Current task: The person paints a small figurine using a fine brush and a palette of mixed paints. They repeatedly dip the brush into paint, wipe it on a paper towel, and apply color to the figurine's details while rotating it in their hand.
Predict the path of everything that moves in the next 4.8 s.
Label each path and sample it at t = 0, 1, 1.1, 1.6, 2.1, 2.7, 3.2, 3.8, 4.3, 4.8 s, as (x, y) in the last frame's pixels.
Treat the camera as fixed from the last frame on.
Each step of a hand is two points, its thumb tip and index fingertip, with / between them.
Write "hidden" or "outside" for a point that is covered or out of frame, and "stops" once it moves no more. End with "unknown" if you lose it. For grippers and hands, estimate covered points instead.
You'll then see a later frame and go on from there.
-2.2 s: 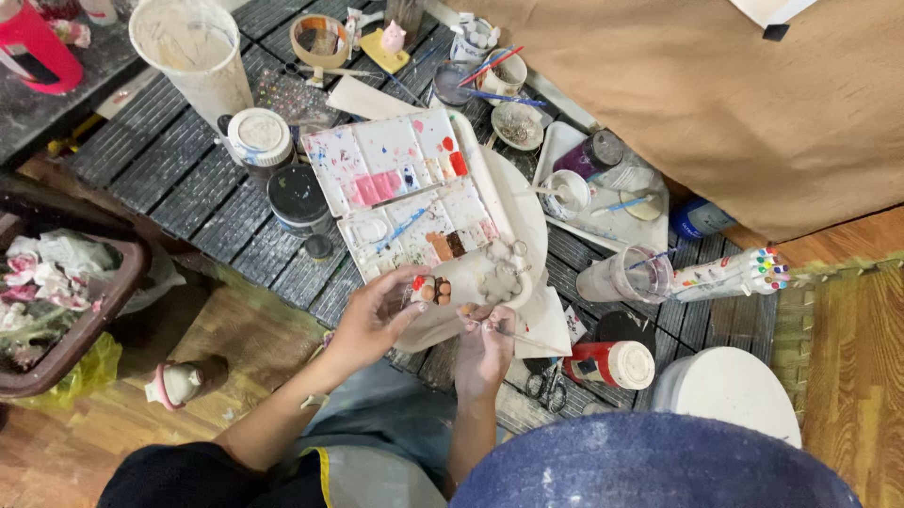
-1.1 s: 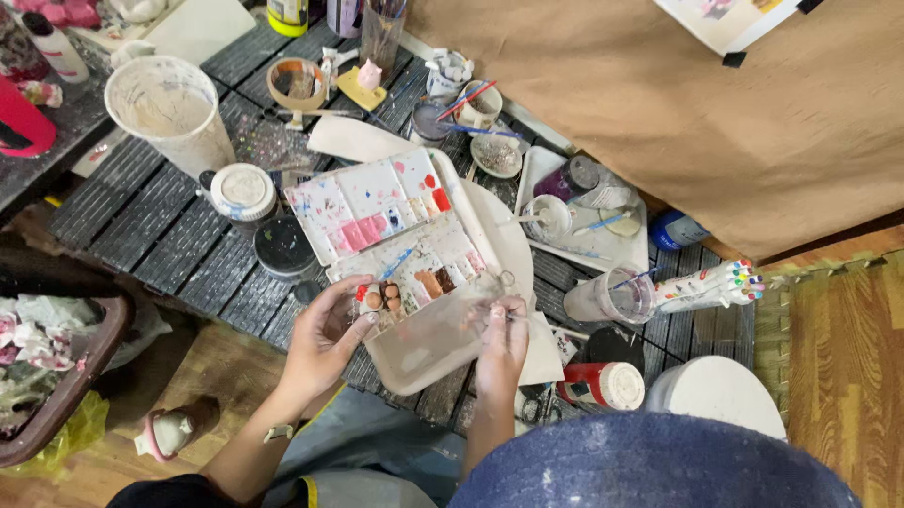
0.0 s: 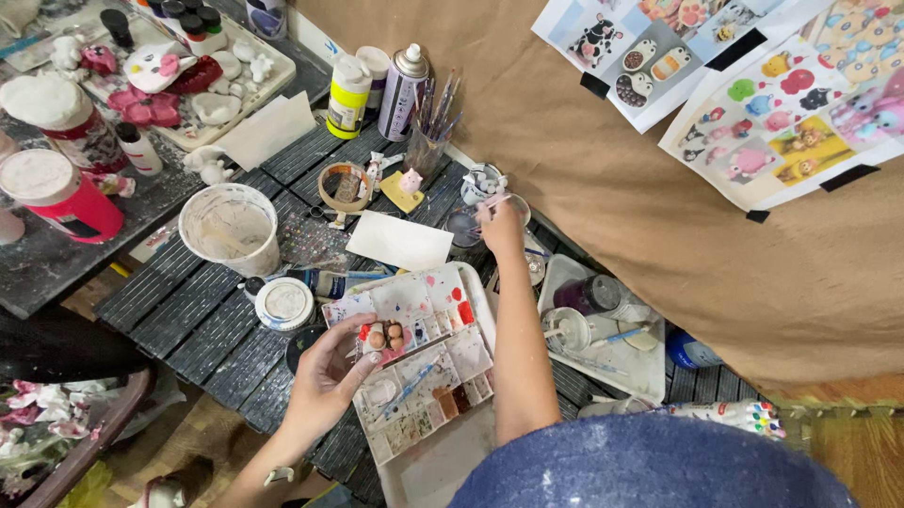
small painted figurine keychain: (383, 336) (379, 338) (382, 338) (378, 337) (378, 338) (375, 338) (373, 339) (364, 339) (365, 339) (379, 343)
red fine paintbrush: (491, 231) (491, 231) (491, 231) (491, 231) (491, 231) (498, 208) (493, 208) (475, 210) (495, 200) (493, 205)
pale wooden paintbrush: (496, 202) (513, 197) (517, 195) (516, 197) (508, 203) hidden hidden hidden hidden hidden
left hand: (376, 362)/(370, 318) (374, 362)/(368, 319) (376, 363)/(371, 321) (373, 361)/(369, 320) (373, 363)/(368, 321) (371, 364)/(364, 321) (367, 364)/(361, 322) (360, 366)/(352, 322) (361, 366)/(353, 323) (373, 368)/(367, 325)
right hand: (480, 206)/(485, 207) (509, 187)/(506, 191) (513, 191)/(509, 195) (512, 197)/(509, 198) (500, 211)/(520, 193) (528, 188)/(533, 184) (525, 184)/(529, 186) (487, 191)/(498, 193) (504, 188)/(508, 190) (503, 198)/(510, 193)

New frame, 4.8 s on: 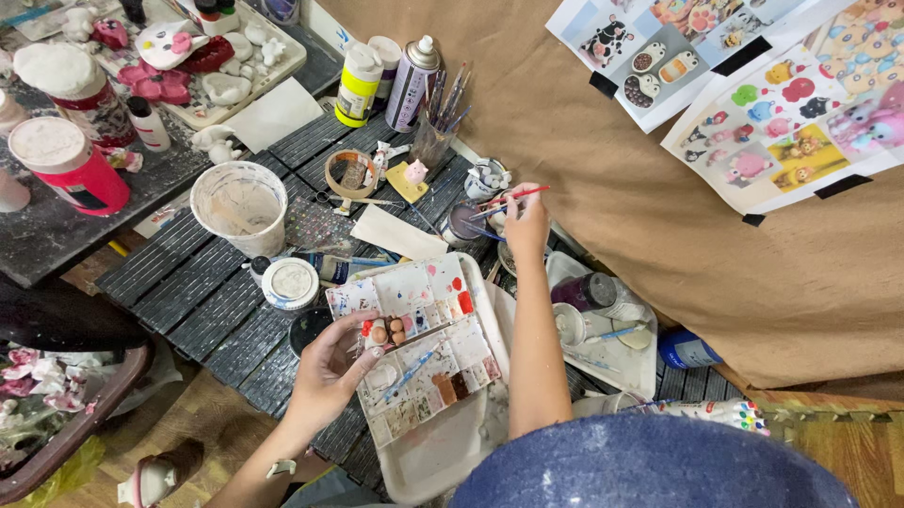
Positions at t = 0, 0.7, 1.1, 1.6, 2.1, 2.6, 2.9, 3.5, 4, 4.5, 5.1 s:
small painted figurine keychain: (384, 332) (381, 330) (380, 330) (378, 330) (379, 331) (379, 330) (379, 329) (379, 329) (384, 333) (384, 338) (432, 415)
red fine paintbrush: (508, 199) (511, 201) (498, 209) (507, 202) (518, 198) (514, 205) (516, 201) (501, 212) (518, 205) (520, 215) (594, 286)
left hand: (378, 356)/(373, 314) (374, 356)/(370, 315) (373, 355)/(370, 315) (372, 355)/(367, 315) (373, 357)/(369, 314) (373, 355)/(369, 313) (374, 355)/(368, 313) (373, 358)/(369, 315) (375, 361)/(371, 320) (373, 367)/(371, 327) (421, 452)/(428, 418)
right hand: (509, 198)/(516, 193) (509, 195)/(515, 196) (489, 207)/(498, 210) (504, 196)/(509, 198) (514, 192)/(520, 197) (508, 203)/(516, 197) (513, 200)/(521, 194) (490, 213)/(498, 215) (513, 200)/(524, 208) (519, 212)/(525, 212) (595, 290)/(593, 282)

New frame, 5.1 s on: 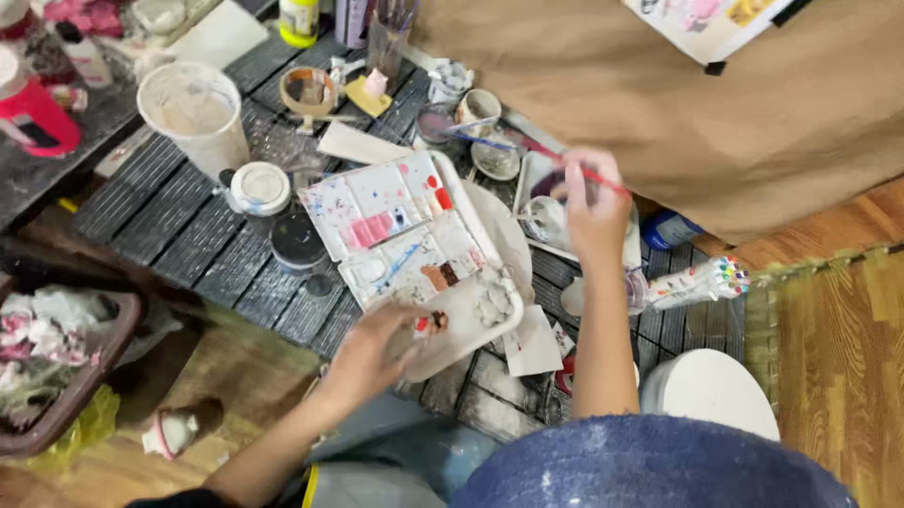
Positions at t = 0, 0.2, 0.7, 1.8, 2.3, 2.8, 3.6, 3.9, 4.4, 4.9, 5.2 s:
small painted figurine keychain: (429, 323) (454, 332) (456, 340) (445, 315) stops
red fine paintbrush: (568, 164) (606, 309) (553, 393) (523, 449) (526, 449) (524, 456) (536, 468) (543, 471) (539, 483) (524, 435) (517, 441)
white paper towel: (531, 343) (531, 343) (531, 343) (528, 380) (539, 377) (531, 380) (534, 370) (522, 374) (524, 378) (526, 373) (522, 369)
left hand: (421, 349)/(422, 317) (454, 351)/(452, 325) (458, 363)/(455, 338) (499, 390)/(508, 396) (507, 395)/(529, 391) (514, 399)/(520, 405) (519, 382)/(528, 392) (507, 393)/(515, 396) (509, 391)/(515, 393) (514, 407)/(523, 398) (517, 403)/(523, 395)
right hand: (570, 173)/(567, 166) (610, 320)/(607, 311) (527, 410)/(538, 401) (526, 465)/(519, 451) (528, 470)/(523, 458) (529, 473)/(525, 461) (537, 478)/(537, 470) (539, 479)/(539, 472) (534, 469)/(535, 462) (525, 451)/(528, 447) (523, 454)/(526, 449)

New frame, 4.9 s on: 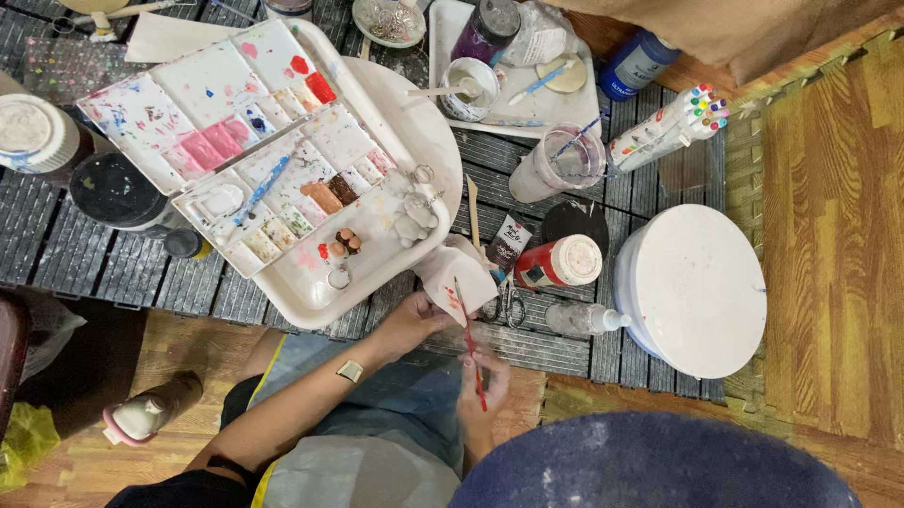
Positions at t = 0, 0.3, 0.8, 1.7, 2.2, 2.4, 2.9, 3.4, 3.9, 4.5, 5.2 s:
small painted figurine keychain: (340, 244) (340, 244) (340, 244) (340, 244) (340, 244) (340, 244) (340, 244) (340, 244) (340, 244) (329, 250) (346, 277)
red fine paintbrush: (470, 346) (464, 353) (475, 369) (479, 339) (505, 345) (490, 337) (526, 344) (485, 319) (373, 268) (333, 258) (369, 274)
white paper towel: (458, 281) (452, 278) (453, 275) (457, 280) (460, 281) (461, 283) (458, 283) (375, 315) stops
left hand: (454, 320)/(463, 307) (456, 315)/(464, 304) (454, 303)/(464, 297) (458, 320)/(469, 312) (456, 318)/(469, 312) (459, 323)/(469, 316) (464, 333)/(467, 327) (268, 328)/(269, 303) (213, 314)/(203, 296) (222, 321)/(206, 297) (306, 320)/(289, 274)
right hand: (475, 361)/(477, 356) (473, 364)/(475, 359) (489, 372)/(493, 368) (482, 361)/(490, 360) (505, 360)/(507, 362) (499, 353)/(498, 355) (508, 345)/(509, 345) (481, 331)/(485, 324) (336, 288)/(355, 272) (321, 275)/(306, 245) (322, 302)/(350, 295)

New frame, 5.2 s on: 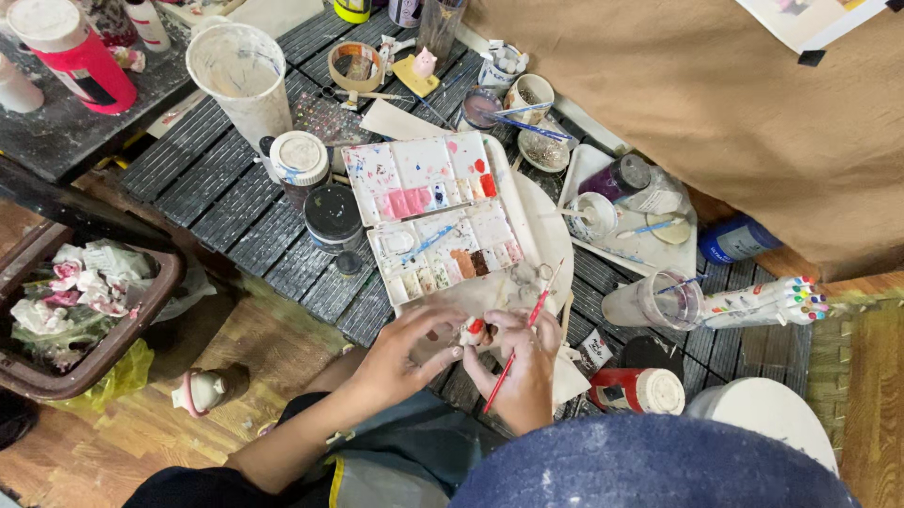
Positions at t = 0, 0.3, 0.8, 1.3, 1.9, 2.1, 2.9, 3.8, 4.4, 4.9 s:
small painted figurine keychain: (475, 332) (472, 340) (459, 334) (451, 329) (441, 319) (428, 310) (434, 324) (466, 347) stops
red fine paintbrush: (521, 339) (516, 350) (506, 352) (499, 357) (526, 363) (525, 356) (532, 371) (529, 379) (521, 379) (522, 370)
left hand: (457, 357)/(461, 314) (458, 365)/(468, 321) (449, 350)/(455, 316) (439, 337)/(447, 310) (429, 320)/(445, 303) (409, 301)/(436, 304) (428, 310)/(449, 331) (449, 339)/(476, 336) (455, 341)/(479, 329) (458, 344)/(475, 330)
right hand: (470, 346)/(503, 350) (472, 353)/(501, 357) (456, 355)/(493, 351) (449, 356)/(483, 351) (509, 354)/(514, 358) (529, 362)/(519, 362) (516, 379)/(512, 374) (444, 382)/(501, 377) (455, 366)/(497, 370) (461, 366)/(496, 367)

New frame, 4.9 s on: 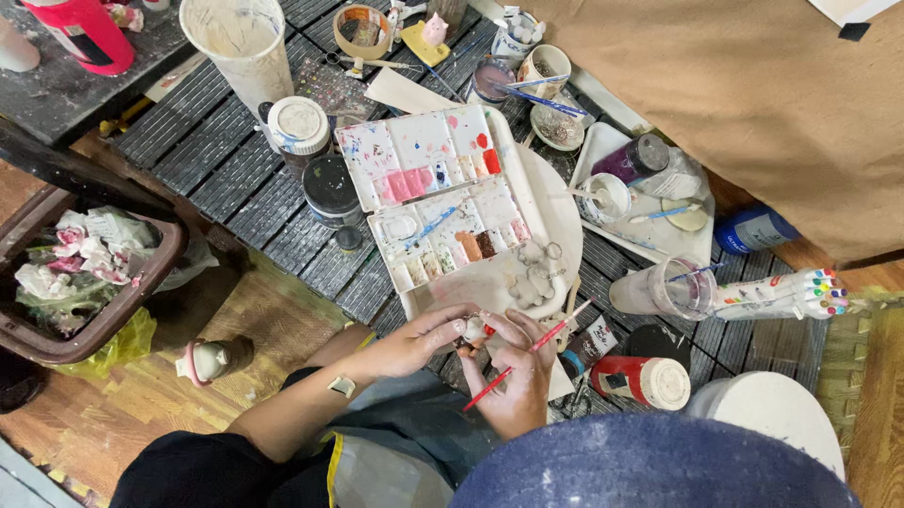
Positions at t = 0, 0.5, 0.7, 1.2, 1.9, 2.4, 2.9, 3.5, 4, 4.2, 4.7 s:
small painted figurine keychain: (473, 333) (468, 352) (467, 331) (457, 281) (455, 289) (447, 298) (452, 302) (449, 301) stops
red fine paintbrush: (525, 357) (515, 357) (526, 338) (508, 325) (545, 345) (565, 304) (548, 271) (543, 270) (547, 281) stops
left hand: (460, 329)/(479, 315) (455, 347)/(478, 339) (450, 321)/(476, 329) (437, 271)/(473, 283) (436, 284)/(460, 290) (426, 295)/(449, 300) (428, 299)/(454, 303) (426, 295)/(450, 305) (422, 285)/(454, 285) stops
right hand: (463, 351)/(499, 353) (462, 372)/(500, 363) (461, 364)/(508, 332) (464, 321)/(496, 310) (558, 357)/(543, 324) (549, 291)/(551, 285) (531, 256)/(533, 250) (528, 259)/(529, 253) (528, 267)/(530, 266) stops

